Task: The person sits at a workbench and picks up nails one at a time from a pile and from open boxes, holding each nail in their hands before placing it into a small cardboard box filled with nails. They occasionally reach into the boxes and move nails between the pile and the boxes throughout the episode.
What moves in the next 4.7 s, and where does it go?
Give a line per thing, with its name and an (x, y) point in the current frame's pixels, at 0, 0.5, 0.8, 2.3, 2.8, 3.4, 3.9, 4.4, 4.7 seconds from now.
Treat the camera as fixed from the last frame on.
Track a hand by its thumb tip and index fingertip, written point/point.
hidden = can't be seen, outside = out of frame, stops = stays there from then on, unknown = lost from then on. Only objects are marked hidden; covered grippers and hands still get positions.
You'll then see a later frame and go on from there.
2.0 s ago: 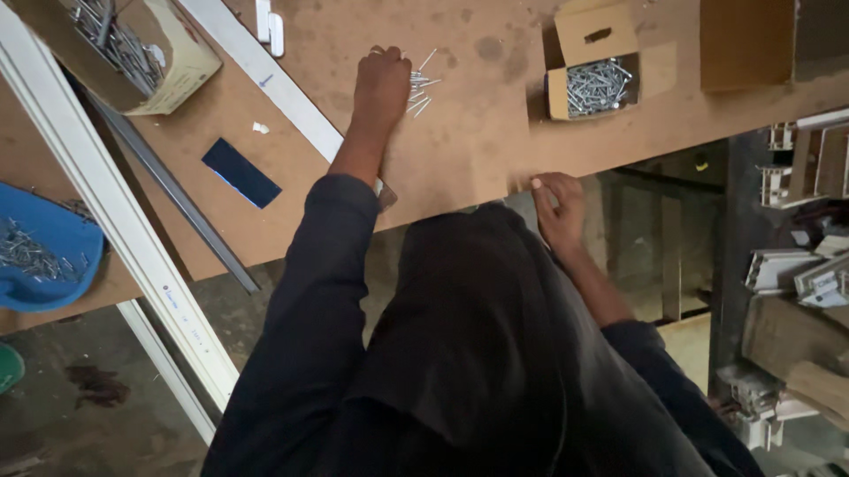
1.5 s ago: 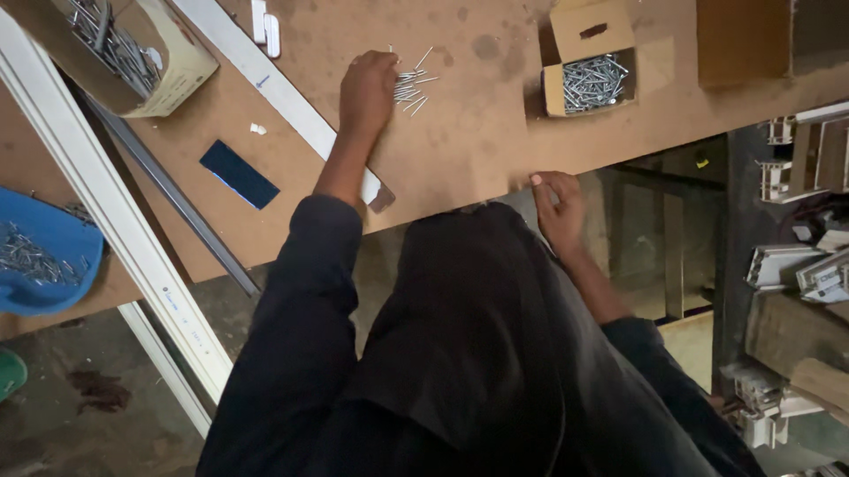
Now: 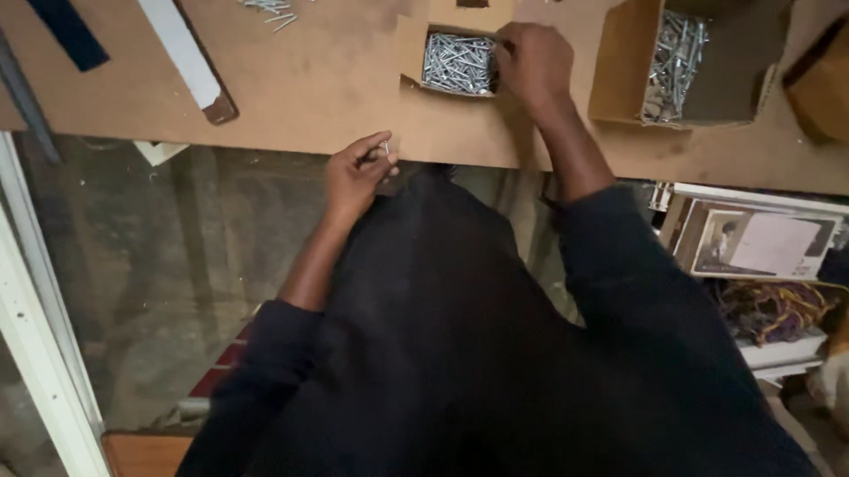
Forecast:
small bunch of silver nails: hidden hidden hidden hidden hidden hidden outside (305, 81) (352, 140)
left hand: (393, 158)/(388, 136) (397, 150)/(391, 126) (436, 70)/(435, 52) (325, 82)/(326, 73) (265, 20)/(259, 3) (257, 14)/(258, 8) outside (303, 62)/(310, 51) (340, 135)/(349, 135)
right hand: (492, 42)/(495, 33) (485, 53)/(498, 44) (479, 65)/(499, 40) (464, 114)/(479, 78) (363, 170)/(379, 159) (346, 170)/(355, 168) (337, 166)/(344, 165) (338, 158)/(347, 149) (344, 149)/(355, 133)

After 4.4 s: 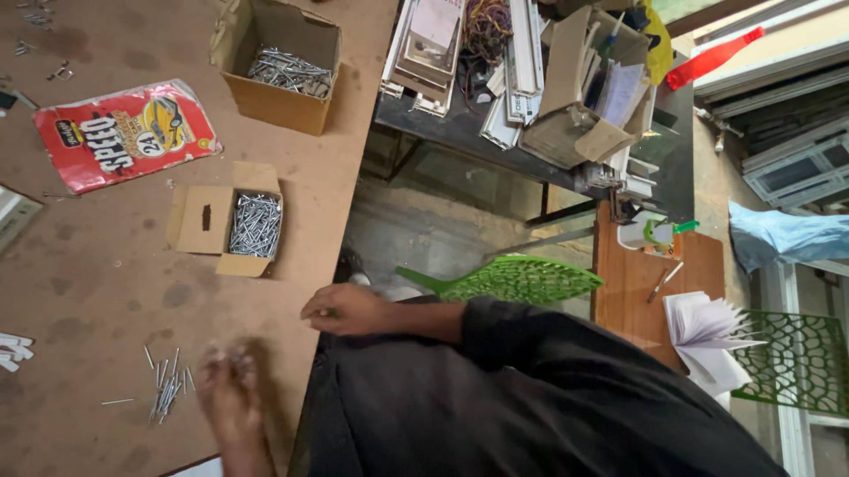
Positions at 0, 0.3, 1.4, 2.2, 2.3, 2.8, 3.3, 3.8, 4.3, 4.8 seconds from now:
small bunch of silver nails: (239, 358) (299, 317) (347, 324) (348, 323) (350, 323) (341, 304) (332, 285) (322, 264) hidden hidden
left hand: (222, 356)/(213, 349) (293, 326)/(294, 320) (325, 323)/(324, 318) (323, 318)/(323, 312) (325, 318)/(325, 312) (331, 317)/(324, 310) (325, 305)/(319, 296) (322, 272)/(314, 271) (313, 292)/(307, 289) (314, 310)/(308, 307)
right hand: (312, 326)/(306, 318) (306, 320)/(293, 310) (256, 187)/(251, 184) (258, 182)/(255, 178) (254, 182)/(253, 177) (249, 178)/(236, 174) (264, 214)/(243, 201) (327, 261)/(318, 260) (248, 222)/(240, 219) (256, 236)/(255, 225)

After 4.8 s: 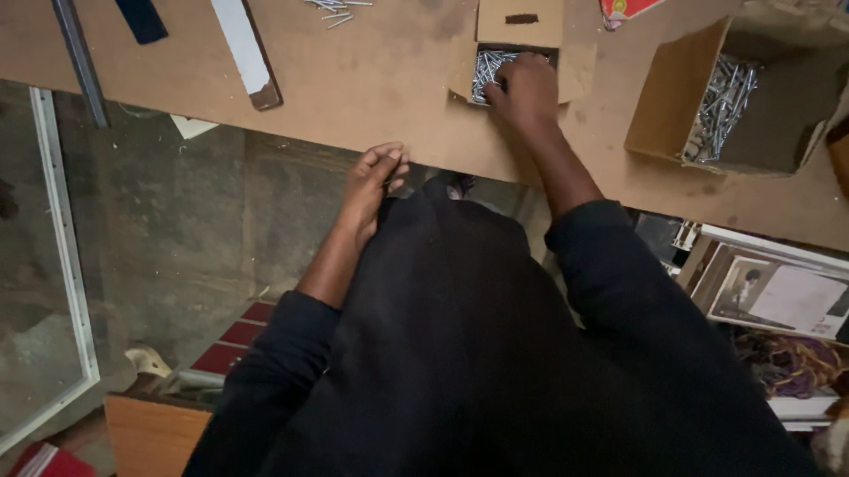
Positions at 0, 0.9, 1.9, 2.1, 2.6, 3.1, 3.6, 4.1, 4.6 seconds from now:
small bunch of silver nails: hidden outside outside (416, 49) (435, 125) (449, 145) (531, 61) hidden hidden
left hand: (395, 154)/(401, 147) outside outside (409, 54)/(417, 38) (430, 121)/(440, 105) (451, 140)/(451, 124) (548, 55)/(549, 40) (443, 142)/(448, 133) (365, 93)/(369, 87)
right hand: (481, 83)/(494, 80) (463, 127)/(466, 123) (406, 162)/(411, 161) (416, 142)/(424, 137) (443, 132)/(444, 125) (543, 90)/(548, 86) (530, 186)/(534, 185) (497, 107)/(533, 72) (478, 96)/(517, 54)

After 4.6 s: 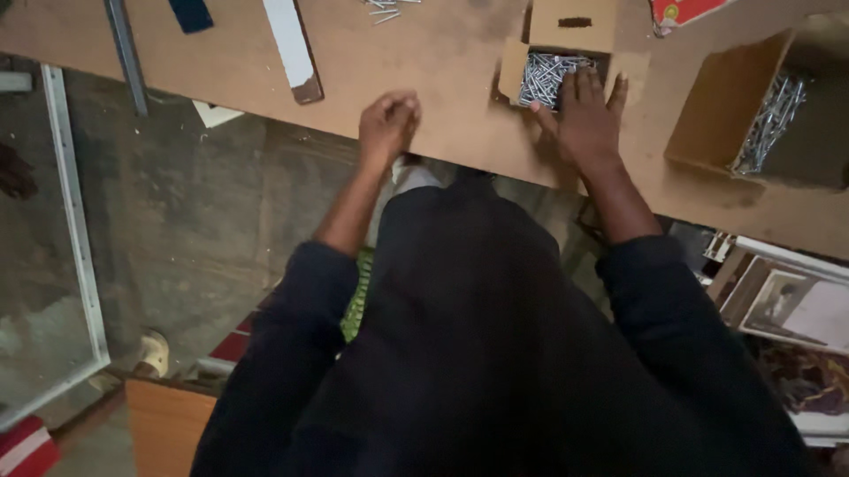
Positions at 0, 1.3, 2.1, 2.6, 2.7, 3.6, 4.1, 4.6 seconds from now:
small bunch of silver nails: hidden outside (497, 163) (446, 172) stops
left hand: (413, 93)/(417, 87) outside (500, 177)/(495, 172) (457, 183)/(450, 180) stops
right hand: (527, 100)/(567, 59) (517, 170)/(519, 166) (522, 152)/(515, 143) (531, 60)/(532, 43) (529, 62)/(531, 45) (517, 74)/(524, 65) (529, 54)/(529, 57) (535, 58)/(530, 61)

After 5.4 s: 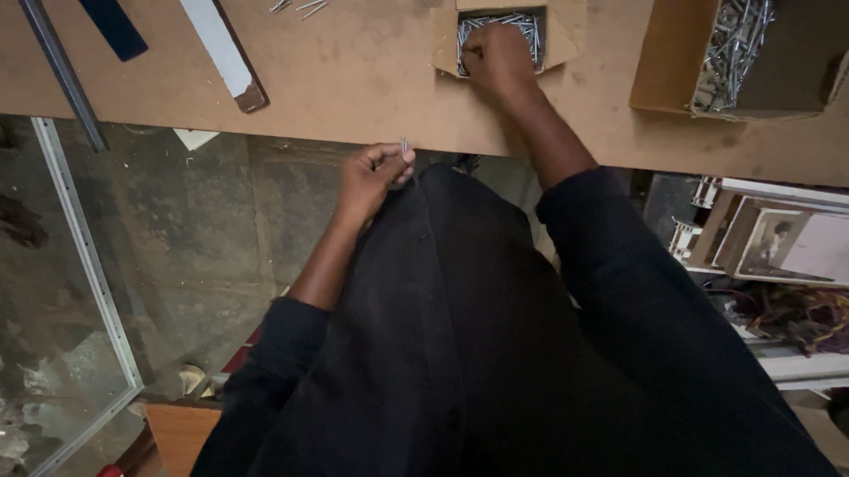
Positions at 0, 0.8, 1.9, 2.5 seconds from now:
small bunch of silver nails: (405, 148) (420, 140) (413, 136) (471, 116)
left hand: (408, 155)/(411, 153) (421, 137)/(430, 135) (416, 132)/(423, 139) (477, 121)/(473, 115)
right hand: (457, 50)/(457, 45) (461, 100)/(458, 89) (456, 44)/(458, 25) (478, 136)/(479, 126)

